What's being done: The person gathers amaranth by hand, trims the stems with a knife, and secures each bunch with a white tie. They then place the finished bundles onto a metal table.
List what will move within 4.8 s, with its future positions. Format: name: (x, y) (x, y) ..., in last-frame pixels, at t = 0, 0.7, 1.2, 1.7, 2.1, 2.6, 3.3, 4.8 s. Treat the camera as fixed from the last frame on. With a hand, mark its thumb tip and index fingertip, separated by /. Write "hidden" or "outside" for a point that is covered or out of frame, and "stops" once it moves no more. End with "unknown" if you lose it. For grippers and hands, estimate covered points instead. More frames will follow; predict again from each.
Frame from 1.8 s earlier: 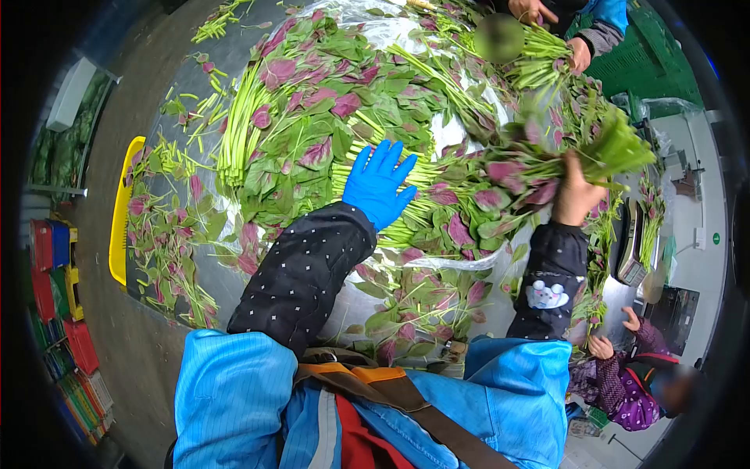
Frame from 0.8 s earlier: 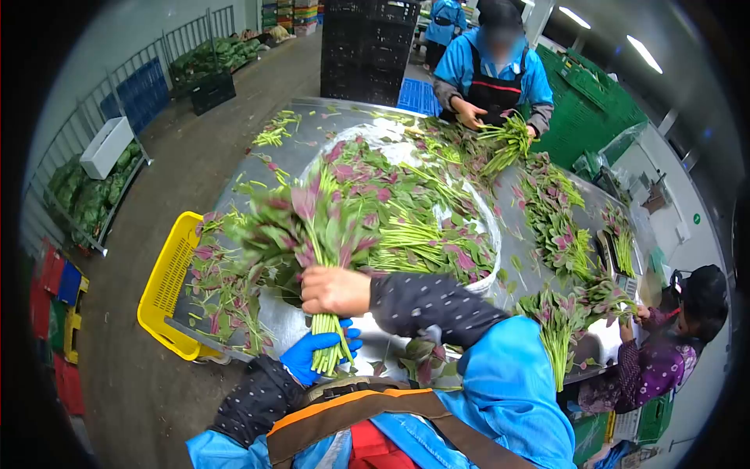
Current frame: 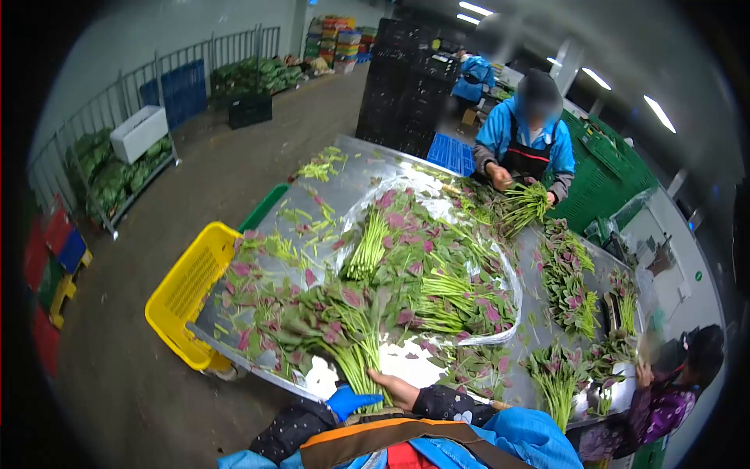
amaranth bunch: (349, 340) (352, 344) (371, 343) (442, 374) (417, 311) (411, 367) (416, 352) (429, 378)
left hand: (378, 397)/(379, 385) (382, 398)/(381, 388) (391, 392)/(410, 361) (410, 377)/(431, 350) (443, 335)/(435, 301) (331, 293)/(329, 284) (342, 327)/(340, 321) (404, 361)/(403, 355)
right hand: (368, 375)/(358, 379) (372, 393)/(367, 379) (383, 393)/(377, 390) (446, 356)/(434, 374) (404, 361)/(420, 311) (428, 373)/(427, 360) (429, 364)/(431, 348) (437, 397)/(428, 401)

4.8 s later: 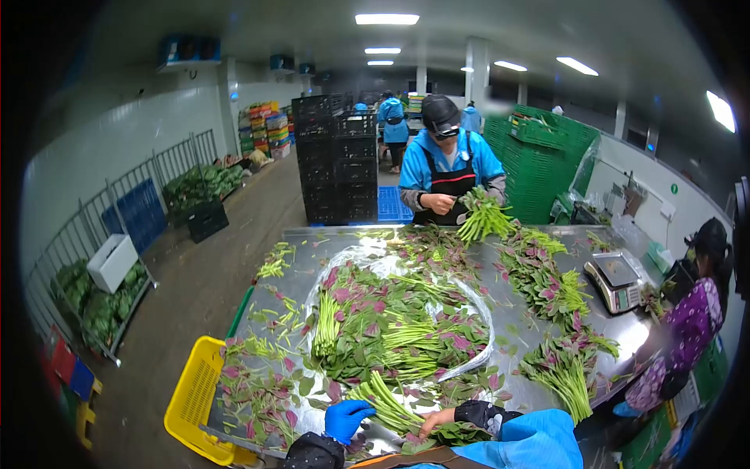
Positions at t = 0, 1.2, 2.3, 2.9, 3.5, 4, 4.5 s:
amaranth bunch: (408, 420) (416, 417) (407, 411) (394, 390) (351, 386) (332, 370) (334, 409)
left hand: (372, 412)/(370, 407) (387, 400)/(383, 408) (356, 389)/(360, 396) (399, 374)/(394, 363) (367, 428)/(378, 422) (348, 429)/(356, 424) (355, 424)/(365, 423)
right hand: (420, 434)/(415, 440) (422, 436)/(415, 437) (414, 436)/(408, 434) (388, 415)/(391, 401) (370, 441)/(370, 442) (359, 443)/(361, 442) (369, 429)/(364, 435)

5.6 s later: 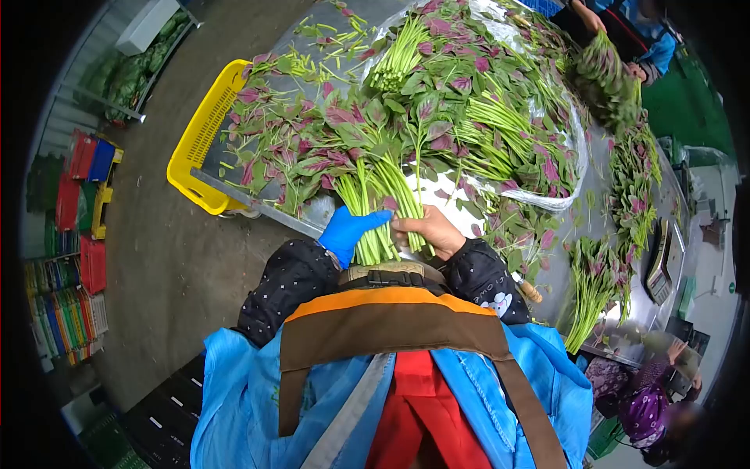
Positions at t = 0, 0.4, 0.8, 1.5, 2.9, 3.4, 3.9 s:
amaranth bunch: (369, 176) (373, 178) (353, 180) (278, 142) (444, 237) (480, 266) (490, 256)
amaranth bunch: hidden hidden (401, 185) (572, 179) (531, 232) stops
left hand: (385, 216)/(387, 202) (384, 218)/(389, 208) (382, 218)/(386, 208) (270, 158)/(288, 147) (341, 135)/(351, 108) (455, 228)/(462, 219) (422, 188)/(425, 177)
right hand: (395, 226)/(393, 221) (398, 222)/(392, 218) (401, 217)/(397, 216) (566, 256)/(559, 248) (437, 255)/(435, 255) (465, 280)/(447, 256) (490, 295)/(466, 267)

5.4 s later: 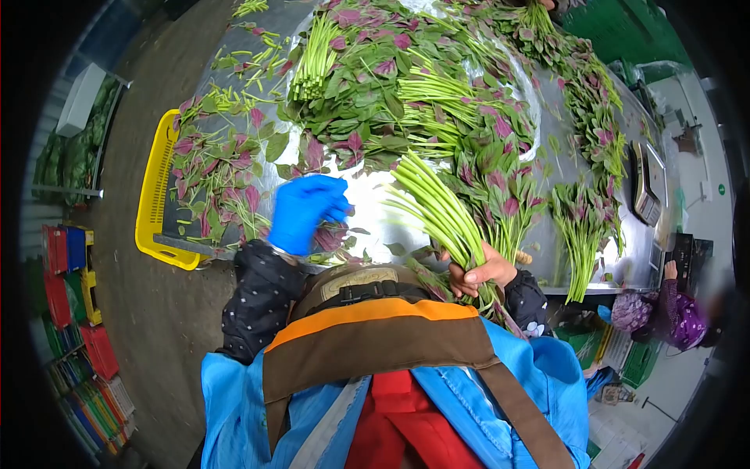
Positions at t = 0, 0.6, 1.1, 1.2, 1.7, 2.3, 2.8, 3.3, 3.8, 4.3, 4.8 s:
amaranth bunch: (463, 244) (442, 248) (285, 179) (297, 202) (314, 195) (327, 174) (345, 185) (342, 179) (345, 177) stops
left hand: (340, 190)/(347, 184) (353, 323)/(380, 280) (330, 255)/(333, 242) (344, 257)/(348, 245) (347, 259)/(349, 260) (350, 220)/(355, 202) (367, 252)/(370, 234) (373, 253)/(372, 236) (370, 253)/(370, 233) (373, 263)/(364, 246) (374, 254)/(374, 233)
right hand: (470, 280)/(442, 258) (467, 285)/(435, 272) (337, 226)/(340, 213) (342, 238)/(331, 241) (336, 237)/(327, 242) (369, 203)/(360, 206) (350, 228)/(350, 215) (343, 192)/(338, 162) (422, 279)/(413, 276) (357, 264)/(355, 252) (389, 215)/(387, 226)

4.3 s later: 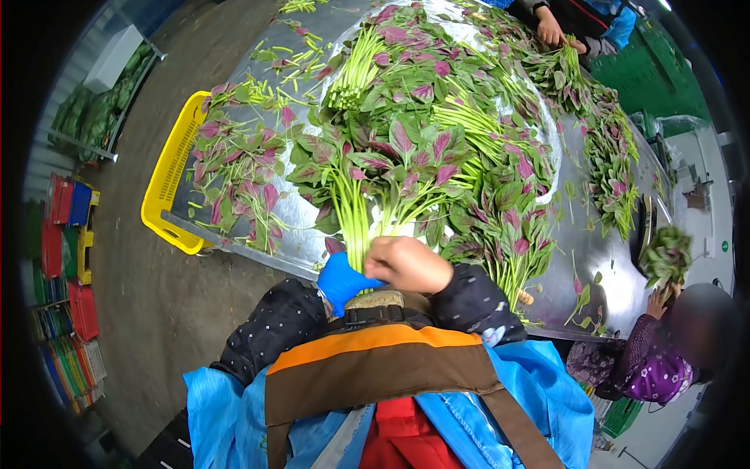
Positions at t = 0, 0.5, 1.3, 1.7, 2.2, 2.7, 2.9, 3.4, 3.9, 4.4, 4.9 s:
amaranth bunch: (373, 193) (375, 195) (379, 182) (374, 185) (361, 186) (364, 184) (365, 183) (365, 180) (369, 184) stops
left hand: (383, 282)/(376, 264) (386, 273)/(388, 252) (388, 284)/(391, 271) (389, 280)/(391, 266) (376, 269)/(379, 258) (382, 274)/(383, 258) (381, 272)/(380, 257) (385, 274)/(384, 258) (388, 273)/(385, 257) (387, 272)/(385, 255) (384, 275)/(385, 262)
right hand: (369, 280)/(368, 268) (407, 237)/(402, 248) (383, 256)/(371, 254) (391, 215)/(406, 218) (420, 312)/(423, 302) (395, 211)/(397, 204) (397, 299)/(396, 297) (374, 196)/(389, 184) (388, 211)/(392, 192) (434, 281)/(434, 275) (415, 255)/(397, 250)

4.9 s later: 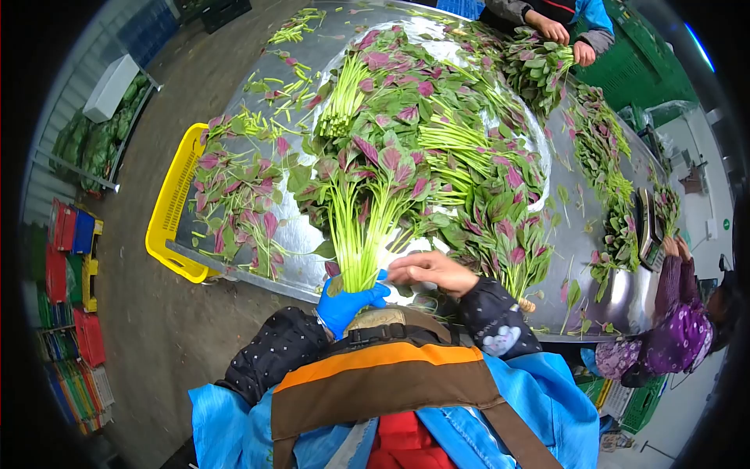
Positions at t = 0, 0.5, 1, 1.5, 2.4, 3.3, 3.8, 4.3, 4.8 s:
amaranth bunch: (363, 209) (371, 212) (377, 211) (369, 199) (368, 210) (375, 216) (380, 212) (376, 217) (372, 219)
left hand: (381, 292)/(382, 280) (354, 274)/(348, 259) (349, 275)/(334, 258) (383, 283)/(383, 272) (378, 282)/(377, 275) (380, 287)/(384, 280) (382, 286)/(385, 279) (378, 282)/(380, 280) (381, 288)/(383, 280)
right hand: (409, 271)/(393, 268) (357, 233)/(343, 241) (360, 236)/(352, 246) (387, 234)/(372, 234) (386, 244)/(372, 239) (384, 236)/(372, 234) (381, 234)/(365, 232) (380, 251)/(368, 241) (378, 256)/(366, 251)

